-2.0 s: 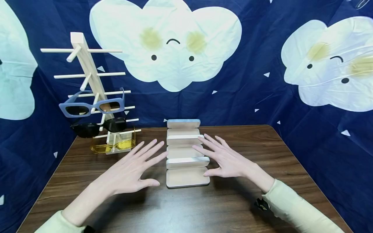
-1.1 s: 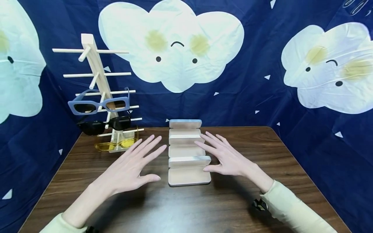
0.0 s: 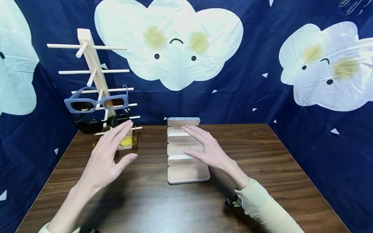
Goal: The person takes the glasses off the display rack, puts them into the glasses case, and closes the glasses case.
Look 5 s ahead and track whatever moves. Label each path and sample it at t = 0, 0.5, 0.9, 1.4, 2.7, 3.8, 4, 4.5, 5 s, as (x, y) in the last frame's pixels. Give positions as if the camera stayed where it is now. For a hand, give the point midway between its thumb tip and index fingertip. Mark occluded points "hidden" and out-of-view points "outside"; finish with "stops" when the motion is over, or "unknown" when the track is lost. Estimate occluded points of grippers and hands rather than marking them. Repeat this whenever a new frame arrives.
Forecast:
blue-framed sunglasses: (97, 104) (97, 104) (97, 104) (97, 104) (98, 105) (113, 118) (121, 120) (152, 128) (172, 135)
left hand: (130, 140) (97, 125) (76, 115) (56, 101) (57, 97) (67, 107) (77, 111) (116, 119) (140, 127)
right hand: (179, 140) (167, 127) (151, 117) (138, 102) (120, 98) (137, 104) (144, 106) (170, 117) (189, 125)

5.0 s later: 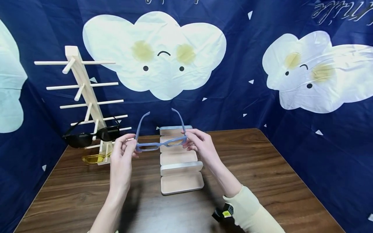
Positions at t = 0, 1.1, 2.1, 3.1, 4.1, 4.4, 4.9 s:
blue-framed sunglasses: (161, 144) (179, 163) (181, 167) stops
left hand: (128, 137) (149, 154) (149, 157) (155, 161) (154, 163) stops
right hand: (178, 133) (195, 151) (195, 157) stops

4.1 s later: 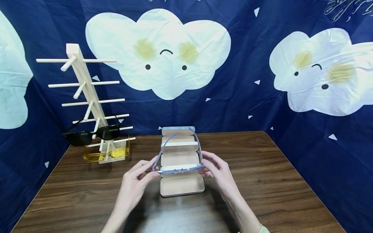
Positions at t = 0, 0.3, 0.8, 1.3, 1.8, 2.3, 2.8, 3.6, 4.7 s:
left hand: (153, 164) (154, 166) (154, 166) (155, 166) (154, 165) (155, 167) (156, 169) (157, 170) (157, 172)
right hand: (196, 157) (197, 156) (196, 157) (196, 156) (193, 157) (193, 158) (193, 158) (192, 162) (191, 168)

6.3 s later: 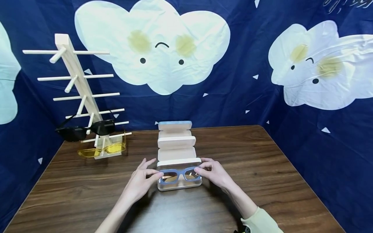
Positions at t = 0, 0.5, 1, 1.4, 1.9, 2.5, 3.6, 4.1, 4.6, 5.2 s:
left hand: (157, 177) (157, 177) (158, 177) (158, 178) (157, 178) (157, 177) (154, 167) (158, 168) (158, 167) (158, 170)
right hand: (191, 172) (190, 173) (190, 173) (190, 174) (190, 174) (192, 172) (194, 161) (191, 164) (193, 166) (190, 170)

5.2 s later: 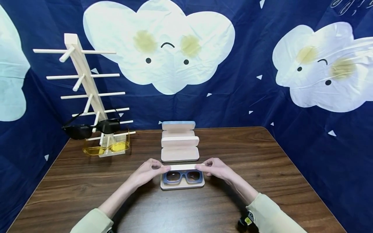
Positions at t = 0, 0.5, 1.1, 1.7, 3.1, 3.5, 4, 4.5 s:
left hand: (161, 170) (161, 172) (161, 173) (161, 175) (159, 175) (148, 162) (125, 151) (105, 142)
right hand: (193, 170) (194, 173) (193, 176) (193, 176) (192, 168) (188, 155) (176, 145) (158, 135)

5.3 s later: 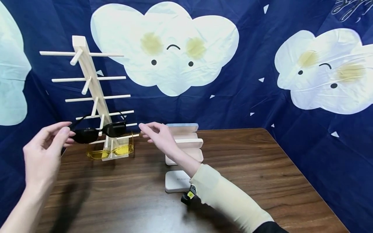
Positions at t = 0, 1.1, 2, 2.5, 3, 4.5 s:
black sunglasses: (100, 132) (101, 132) (104, 137) (115, 145) (138, 150) (186, 166)
left hand: (61, 126) (65, 129) (68, 133) (78, 142) (107, 145) (161, 161)
right hand: (134, 126) (120, 125) (121, 125) (132, 132) (155, 138) (201, 159)

